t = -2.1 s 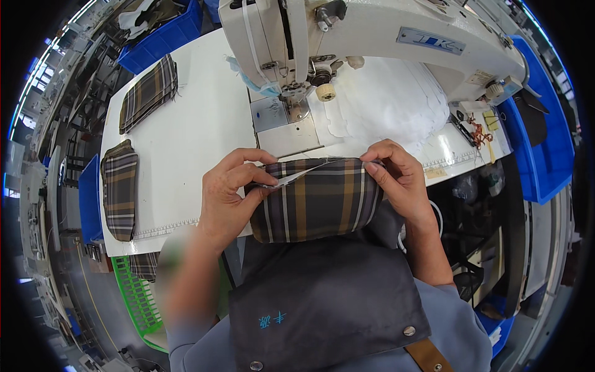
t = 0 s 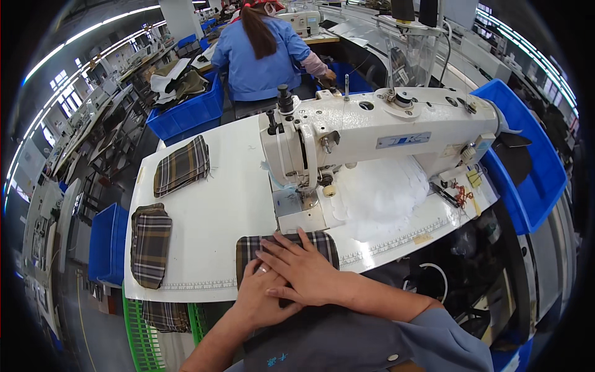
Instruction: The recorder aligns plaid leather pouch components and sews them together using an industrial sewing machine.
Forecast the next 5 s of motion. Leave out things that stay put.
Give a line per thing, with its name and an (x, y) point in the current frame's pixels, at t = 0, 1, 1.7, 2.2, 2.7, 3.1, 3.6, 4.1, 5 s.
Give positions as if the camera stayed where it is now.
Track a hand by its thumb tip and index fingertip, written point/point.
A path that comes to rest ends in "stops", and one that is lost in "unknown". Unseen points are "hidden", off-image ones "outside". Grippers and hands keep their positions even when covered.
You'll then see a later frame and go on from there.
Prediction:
plaid pouch panel: (286, 256) (256, 267) (185, 163) (184, 159) (182, 162) (180, 166) (189, 173) (184, 173) (175, 172)
left hand: (300, 303)/(294, 264) (265, 292)/(271, 268) (183, 175)/(186, 159) (179, 174)/(185, 163) (174, 179)/(187, 168) (182, 182)/(188, 166) (210, 162)/(195, 141) (199, 152)/(194, 140) (326, 294)/(320, 259)
right hand: (269, 292)/(263, 251) (291, 289)/(286, 241) (305, 279)/(301, 253) stops

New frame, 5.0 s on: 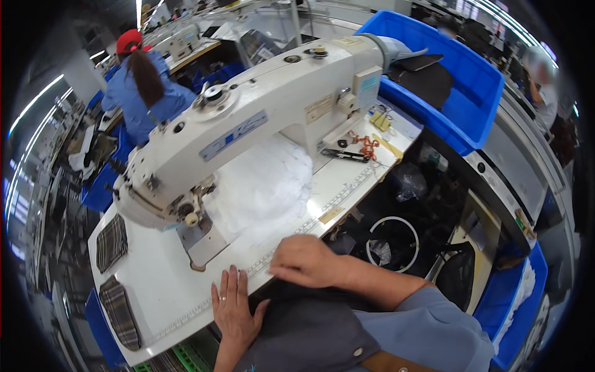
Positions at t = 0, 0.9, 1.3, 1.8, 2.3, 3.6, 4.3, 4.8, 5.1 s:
white lining piece: (263, 189) (258, 185) (244, 259) (219, 305) (208, 314) (223, 273) (223, 275) (187, 255) (201, 257)
plaid pouch panel: (119, 313) (119, 313) (119, 313) (119, 313) (119, 313) (126, 311) (124, 316) (217, 285) (232, 298)
left hand: (266, 300)/(241, 273) (273, 286)/(255, 259) (208, 294)/(233, 263) (193, 311)/(206, 281) (192, 314)/(175, 298) (145, 338)/(141, 337) (137, 343)/(137, 343) (259, 322)/(256, 318) (203, 281)/(182, 271)
right hand: (273, 272)/(278, 266) (265, 153)/(275, 154) (246, 289)/(262, 286) (264, 329)/(259, 324) (219, 256)/(210, 223) (233, 263)/(215, 243) (230, 267)/(216, 250) (217, 267)/(229, 267) (220, 279)/(232, 278)

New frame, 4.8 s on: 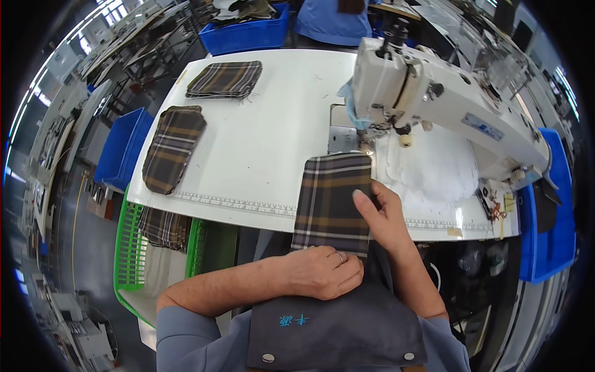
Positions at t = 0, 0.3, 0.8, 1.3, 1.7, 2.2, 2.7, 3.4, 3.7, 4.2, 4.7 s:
white lining piece: (335, 156) (345, 170) (356, 193) (360, 195) (358, 196) hidden hidden hidden hidden hidden hidden
plaid pouch panel: (333, 205) (337, 228) (338, 227) (339, 224) (336, 224) (335, 225) (333, 226) (315, 194) (317, 191) (316, 184) (326, 175)
left hand: (346, 269)/(353, 265) (350, 196)/(343, 170) (338, 195)/(329, 191) (336, 198)/(328, 196) (335, 193)/(334, 175) (341, 198)/(341, 187) (342, 178)/(338, 174) (346, 145)/(342, 140) (351, 137)/(349, 122) (352, 137)/(354, 120) (351, 196)/(354, 178)
right hand: (355, 192)/(357, 200) (351, 205)/(357, 212) (350, 225)/(355, 223) (364, 218)/(367, 217) (362, 218)/(366, 220) (360, 219)/(365, 222) (353, 215)/(355, 203) (363, 181)/(357, 171) (366, 178)/(360, 168) (367, 174)/(360, 165) (370, 178)/(363, 165)

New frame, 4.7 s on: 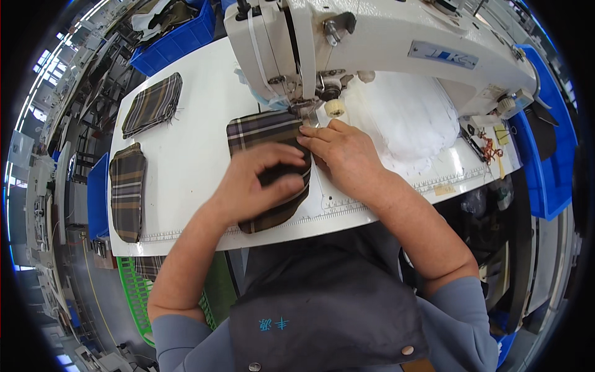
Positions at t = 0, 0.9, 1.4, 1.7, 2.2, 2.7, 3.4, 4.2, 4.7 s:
plaid pouch panel: (268, 170) (273, 163) (273, 161) (270, 161) (268, 161) (265, 141) (251, 104) (244, 148) (247, 144)
left hand: (298, 187)/(297, 165) (305, 213)/(309, 207) (305, 220)/(309, 211) (300, 211)/(301, 207) (300, 197)/(308, 170) (298, 175)/(302, 146) (293, 140)/(295, 132) (294, 142)/(292, 126) (293, 166)/(295, 141)
right hand: (320, 154)/(308, 143) (329, 225)/(324, 211) (335, 223)/(332, 213) (325, 208)/(321, 197) (330, 212)/(322, 202) (322, 188)/(320, 179) (315, 147)/(308, 130) (315, 150)/(307, 129) (317, 152)/(312, 142)

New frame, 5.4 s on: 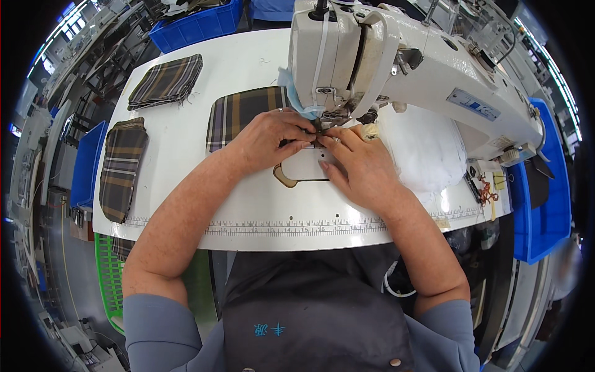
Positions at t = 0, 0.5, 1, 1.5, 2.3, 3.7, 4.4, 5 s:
plaid pouch panel: (260, 119) (274, 176) (291, 178) (291, 146) (270, 104) (268, 155) (260, 123) (245, 128)
left hand: (304, 147)/(311, 139) (310, 167)/(312, 143) (303, 233)/(314, 199) (299, 196)/(311, 184) (303, 145)/(307, 139) (311, 167)/(312, 136) (300, 148)/(309, 140) (318, 157)/(307, 110)
right hand: (328, 164)/(326, 141) (329, 165)/(327, 143) (325, 174)/(326, 156) (326, 172)/(325, 151) (327, 165)/(325, 144) stops

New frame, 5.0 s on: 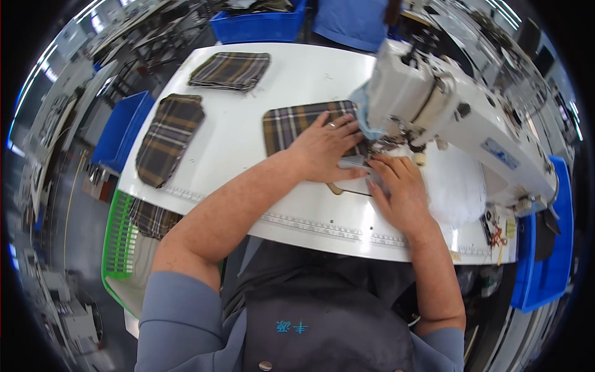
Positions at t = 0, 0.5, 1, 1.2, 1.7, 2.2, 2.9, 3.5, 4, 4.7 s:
plaid pouch panel: (311, 132) (293, 198) (286, 206) (249, 106) (228, 68) (232, 69) (245, 71) stops
white lining piece: (454, 191) (454, 191) (454, 191) (454, 191) (454, 191) (454, 191) (454, 191) (447, 198) (463, 202) (445, 207)
left hand: (360, 174)/(358, 130) (314, 257)/(337, 206) (281, 232)/(295, 222) (238, 102)/(248, 97) (215, 79)/(229, 72) (214, 86)/(230, 76) (395, 210)/(406, 199) (433, 180)/(434, 177) (433, 209)/(440, 202) (436, 188)/(436, 185)
right hand: (373, 185)/(373, 164) (358, 200)/(351, 173) (361, 200)/(358, 168) (362, 199)/(359, 170) (363, 198)/(358, 173) (360, 197)/(358, 172) (366, 249)/(373, 246) (389, 263)/(395, 259) (445, 234)/(431, 220) (439, 233)/(444, 209)

